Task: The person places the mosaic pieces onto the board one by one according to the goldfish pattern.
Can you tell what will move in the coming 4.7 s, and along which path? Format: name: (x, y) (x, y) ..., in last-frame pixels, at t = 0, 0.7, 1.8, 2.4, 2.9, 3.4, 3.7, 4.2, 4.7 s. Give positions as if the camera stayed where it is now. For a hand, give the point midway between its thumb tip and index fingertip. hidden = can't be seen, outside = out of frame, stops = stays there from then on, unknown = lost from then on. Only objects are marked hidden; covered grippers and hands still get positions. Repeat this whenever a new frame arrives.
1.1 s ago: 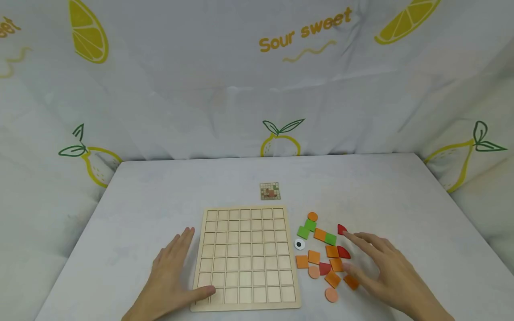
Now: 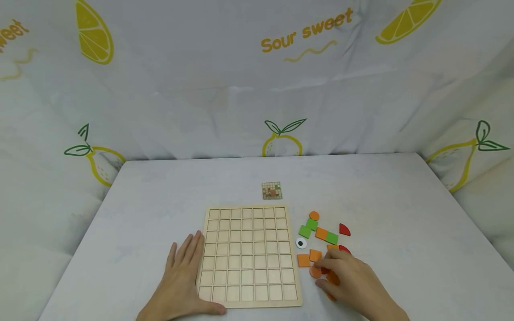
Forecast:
peach round tile: (316, 272) (315, 275) (262, 245) (220, 251) (214, 256) stops
left hand: (219, 271) (223, 267) (226, 252) stops
right hand: (322, 280) (321, 281) (268, 251) (227, 255) (222, 261) (219, 260) (218, 260) (218, 260) (224, 261)

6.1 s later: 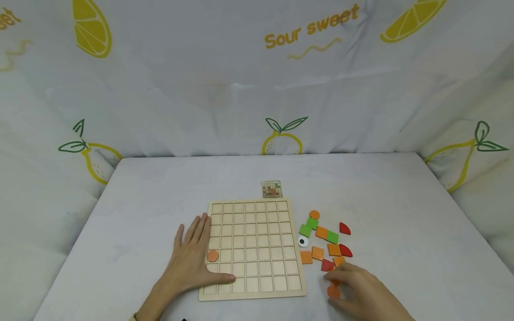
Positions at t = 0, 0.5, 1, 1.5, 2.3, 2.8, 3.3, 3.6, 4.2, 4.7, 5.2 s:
peach round tile: (333, 292) (333, 291) (333, 291) (338, 293) (331, 295) (314, 274) (290, 250) (272, 238) (233, 227) (218, 228) (214, 229)
right hand: (331, 295) (334, 298) (335, 297) (333, 299) (334, 301) (318, 280) (295, 255) (277, 242) (237, 232) (221, 231) (219, 234)

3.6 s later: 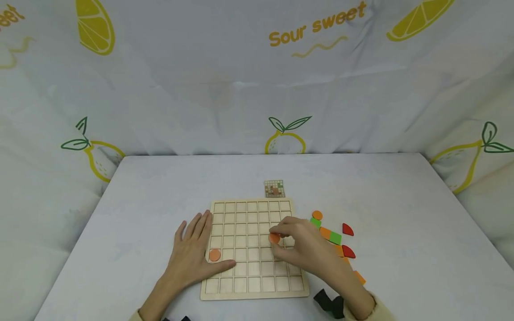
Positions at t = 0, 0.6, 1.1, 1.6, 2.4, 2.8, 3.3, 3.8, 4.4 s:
peach round tile: (275, 238) (235, 226) (220, 228) stops
right hand: (279, 243) (240, 231) (223, 231) (221, 233) (221, 232) (221, 232) (222, 228) (249, 213) (309, 201)

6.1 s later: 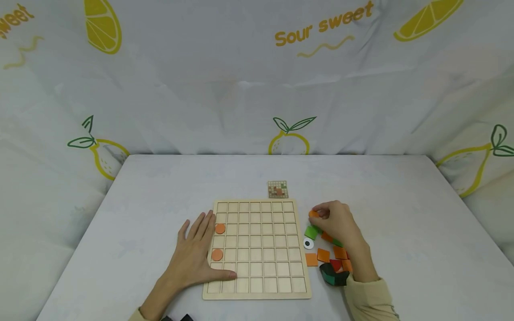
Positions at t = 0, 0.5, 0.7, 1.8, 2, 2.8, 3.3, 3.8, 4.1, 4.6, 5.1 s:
orange round tile: (314, 214) (311, 211) (309, 211) (275, 222) (263, 232) (231, 263) (229, 267) stops
right hand: (318, 218) (315, 213) (313, 212) (280, 225) (267, 235) (232, 264) (231, 272) stops

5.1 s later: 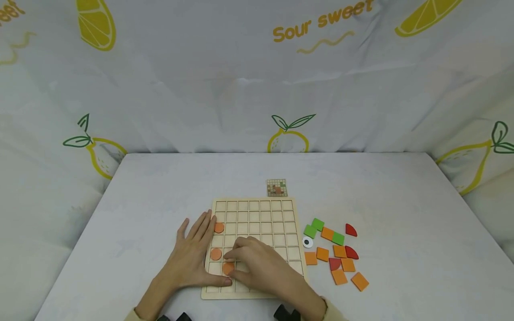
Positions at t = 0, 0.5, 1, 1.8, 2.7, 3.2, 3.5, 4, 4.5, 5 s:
red quarter-circle tile: (335, 264) (335, 264) (335, 264) (335, 263) (329, 265) (329, 266) (326, 266) (304, 262) (277, 261) (250, 262)
right hand: (232, 270) (269, 257) (320, 251) (337, 268) (334, 272) (335, 273) (334, 278) (309, 272) (285, 270) (257, 269)

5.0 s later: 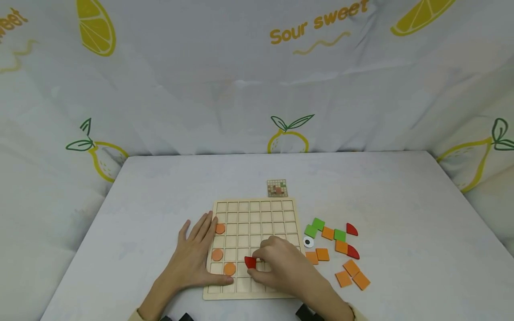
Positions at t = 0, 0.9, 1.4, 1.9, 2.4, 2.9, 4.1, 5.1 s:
right hand: (257, 269) (249, 273) (248, 272) (249, 272) (250, 269) (284, 250) (313, 246) (312, 246)

